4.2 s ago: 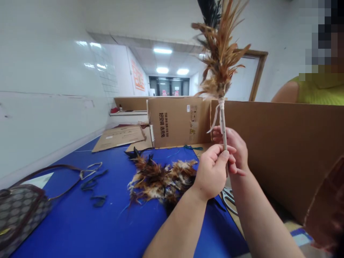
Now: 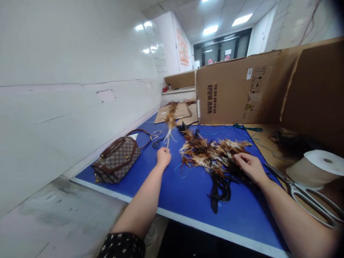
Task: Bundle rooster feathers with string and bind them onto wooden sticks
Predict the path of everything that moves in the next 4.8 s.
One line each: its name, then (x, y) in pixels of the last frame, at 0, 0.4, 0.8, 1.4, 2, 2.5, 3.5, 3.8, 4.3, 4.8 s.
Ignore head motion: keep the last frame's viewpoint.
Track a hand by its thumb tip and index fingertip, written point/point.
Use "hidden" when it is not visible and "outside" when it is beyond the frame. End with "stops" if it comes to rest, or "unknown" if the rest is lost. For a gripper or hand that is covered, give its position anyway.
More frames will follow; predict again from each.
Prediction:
feather bundle on a wooden stick with a white ribbon bow: (171, 120) (167, 133) (169, 135) (157, 134) (160, 136) stops
long brown and black feather bundle on a stick: (197, 143) (197, 143) (199, 143) (205, 128) (212, 126) (211, 120) (228, 114) (231, 116) (224, 117) (224, 117)
left hand: (169, 150)/(170, 152) (163, 157)/(163, 154) (163, 157)/(162, 153) (154, 157)/(151, 154) (187, 156)/(186, 158) (236, 154)/(236, 152) (229, 161)/(229, 164) (231, 162)/(230, 168) (230, 160)/(229, 166) (227, 160)/(227, 168)
right hand: (234, 156)/(234, 161) (225, 162)/(226, 162) (226, 161)/(228, 164) (233, 155)/(233, 152) (238, 153)/(237, 151) (239, 155)/(237, 151) (226, 159)/(228, 158) (231, 155)/(232, 163) (230, 159)/(232, 156) (231, 160)/(228, 158)

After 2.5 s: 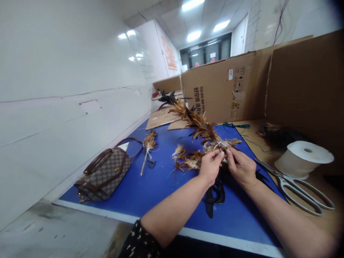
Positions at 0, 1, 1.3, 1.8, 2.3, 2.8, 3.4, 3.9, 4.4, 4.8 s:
long brown and black feather bundle on a stick: (197, 122) (211, 115) (214, 116) (208, 118) (208, 118) (205, 117) (201, 123) (208, 121) (224, 126) (222, 125)
left hand: (225, 153)/(225, 152) (218, 161)/(219, 164) (220, 162)/(220, 169) (219, 161)/(219, 167) (216, 160)/(217, 168) (219, 161)/(218, 165) (214, 157)/(216, 162) (214, 156)/(217, 162) (220, 161)/(222, 168) (219, 160)/(222, 167)
right hand: (228, 153)/(226, 150) (216, 159)/(218, 159) (219, 155)/(222, 163) (219, 159)/(221, 156) (220, 160)/(217, 159) (216, 161)/(218, 157) (220, 156)/(222, 161) (223, 153)/(225, 159) (221, 155)/(220, 156) (228, 151)/(228, 148)

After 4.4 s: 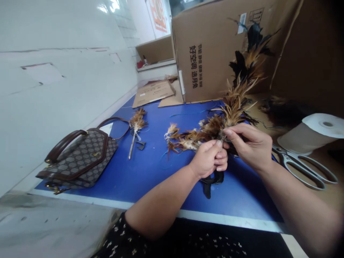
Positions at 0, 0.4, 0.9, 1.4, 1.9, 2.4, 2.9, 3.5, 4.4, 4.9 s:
long brown and black feather bundle on a stick: (240, 90) (236, 90) (226, 83) (237, 89) (239, 80) (269, 87) (263, 91) (262, 91) (265, 95) (264, 95)
left hand: (225, 140)/(226, 148) (223, 140)/(226, 147) (217, 137)/(220, 146) (225, 141)/(221, 151) (221, 139)/(220, 150) (232, 147)/(230, 152) (233, 147)/(227, 152) (230, 143)/(228, 152) (231, 147)/(225, 152) (229, 148)/(224, 153)
right hand: (227, 133)/(225, 135) (236, 128)/(237, 124) (223, 139)/(221, 137) (226, 142)/(224, 142) (230, 136)/(233, 141) (232, 131)/(230, 134) (230, 136)/(227, 140) (227, 135)/(232, 146) stops

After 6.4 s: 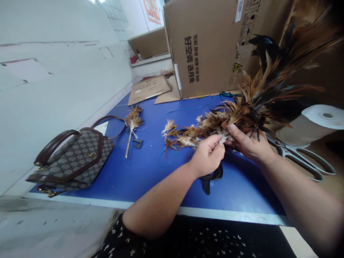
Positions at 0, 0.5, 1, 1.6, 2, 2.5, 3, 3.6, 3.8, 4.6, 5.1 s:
long brown and black feather bundle on a stick: (263, 86) (262, 86) (266, 82) (230, 69) (229, 69) (246, 65) (230, 66) (227, 67) (222, 66) (220, 67) (213, 67)
left hand: (228, 144)/(226, 148) (229, 144)/(225, 149) (227, 139)/(224, 143) (219, 133)/(214, 133) (219, 135)/(214, 132) (223, 134)/(219, 131) (219, 134)/(215, 133) (218, 135)/(217, 131) (221, 139)/(220, 131) (217, 137)/(213, 130) (221, 140)/(222, 134)

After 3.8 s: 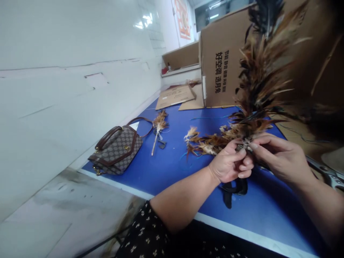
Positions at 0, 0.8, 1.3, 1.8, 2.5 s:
long brown and black feather bundle on a stick: (258, 82) (256, 83) (248, 83) (230, 99) (202, 115)
left hand: (251, 153)/(249, 145) (245, 150)/(240, 142) (250, 153)/(251, 148) (249, 151)/(243, 150) (245, 144)/(243, 151)
right hand: (252, 147)/(254, 149) (250, 146)/(255, 150) (258, 141)/(260, 145) (258, 143)/(260, 145) (271, 133)/(272, 133)

